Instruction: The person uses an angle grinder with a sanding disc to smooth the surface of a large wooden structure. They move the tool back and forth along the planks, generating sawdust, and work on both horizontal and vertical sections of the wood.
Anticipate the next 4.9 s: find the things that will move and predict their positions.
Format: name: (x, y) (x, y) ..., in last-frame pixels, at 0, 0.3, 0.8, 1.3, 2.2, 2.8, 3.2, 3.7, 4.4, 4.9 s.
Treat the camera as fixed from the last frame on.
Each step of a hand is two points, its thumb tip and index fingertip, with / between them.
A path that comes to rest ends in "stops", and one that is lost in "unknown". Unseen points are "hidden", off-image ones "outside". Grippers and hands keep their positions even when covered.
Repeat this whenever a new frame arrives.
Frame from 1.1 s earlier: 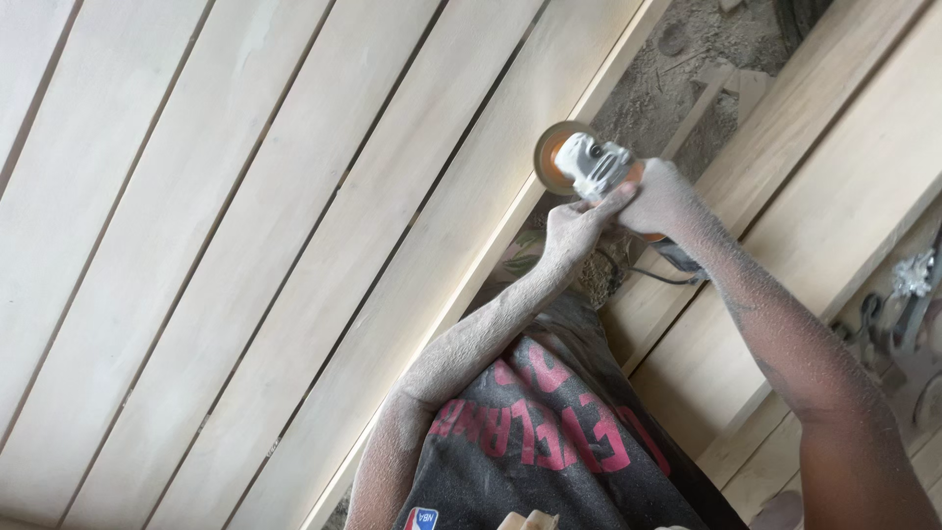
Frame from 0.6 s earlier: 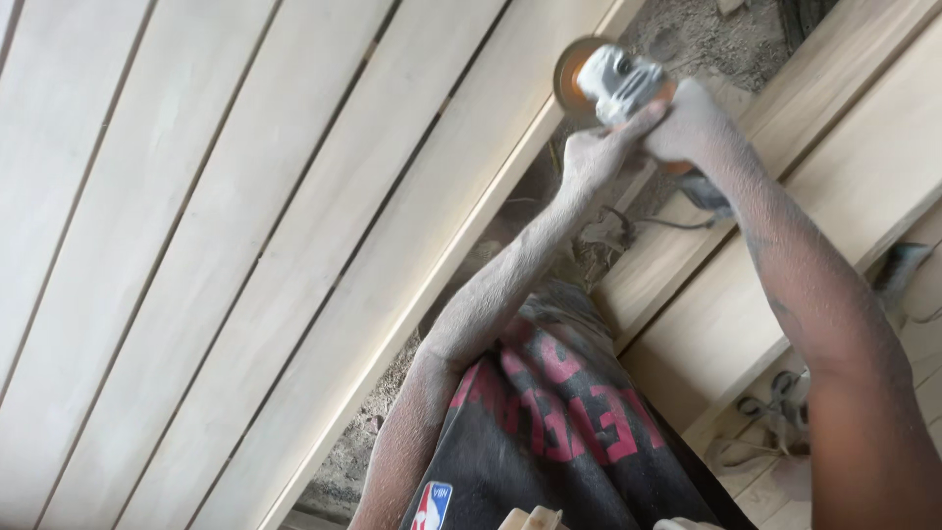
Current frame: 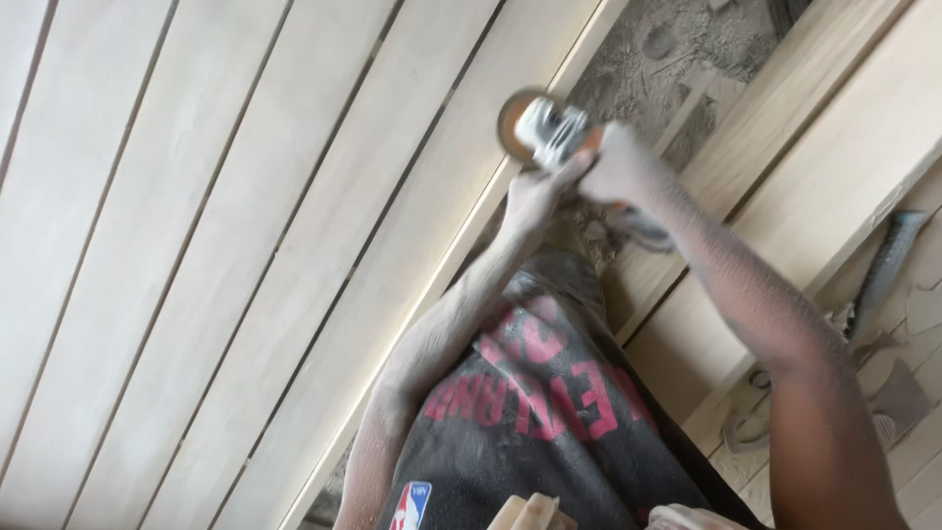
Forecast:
orange and silver angle grinder: (577, 144) (581, 148) (586, 152) (614, 100) (515, 244) (582, 184) (589, 154) (480, 202) (560, 8) outside
left hand: (580, 164)/(577, 176) (583, 174)/(579, 188) (591, 168)/(576, 186) (618, 103)/(599, 140) (517, 261)/(522, 267) (585, 191)/(574, 215) (591, 155)/(576, 181) (485, 211)/(492, 233) outside/(571, 34) outside
right hand: (581, 187)/(597, 172) (577, 193)/(591, 163) (577, 190)/(594, 169) (610, 133)/(626, 112) (516, 278)/(523, 250) (581, 220)/(589, 200) (583, 181)/(594, 164) (491, 228)/(497, 205) (566, 43)/(581, 35) outside

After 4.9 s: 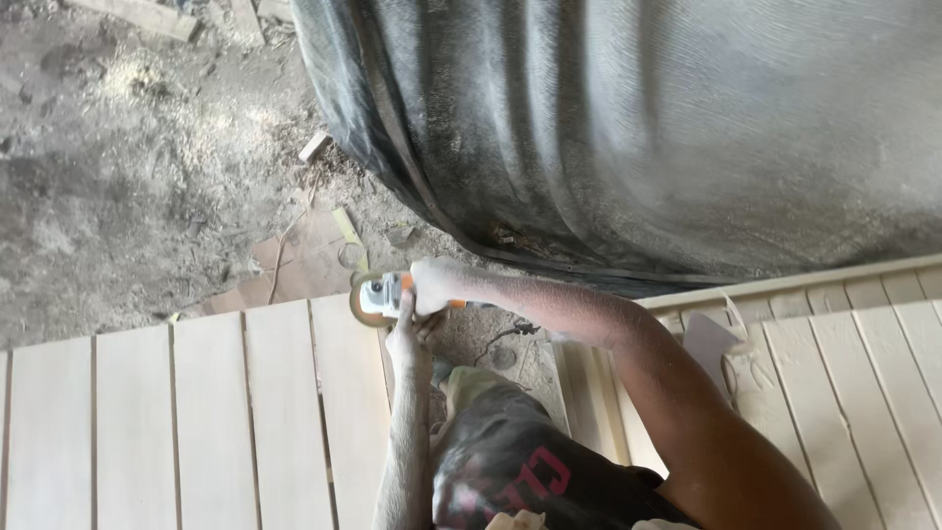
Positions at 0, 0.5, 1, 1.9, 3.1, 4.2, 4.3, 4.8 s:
orange and silver angle grinder: (402, 293) (413, 460) (423, 483) (416, 285) (415, 292) outside outside (434, 316)
left hand: (405, 296)/(413, 294) (416, 467)/(437, 455) (431, 488)/(443, 470) (414, 292)/(436, 305) (416, 296)/(436, 309) outside outside (450, 391)/(468, 386)
right hand: (423, 311)/(431, 292) (443, 479)/(454, 452) (450, 505)/(462, 476) (434, 307)/(441, 288) (429, 315)/(427, 293) outside outside (444, 346)/(446, 315)

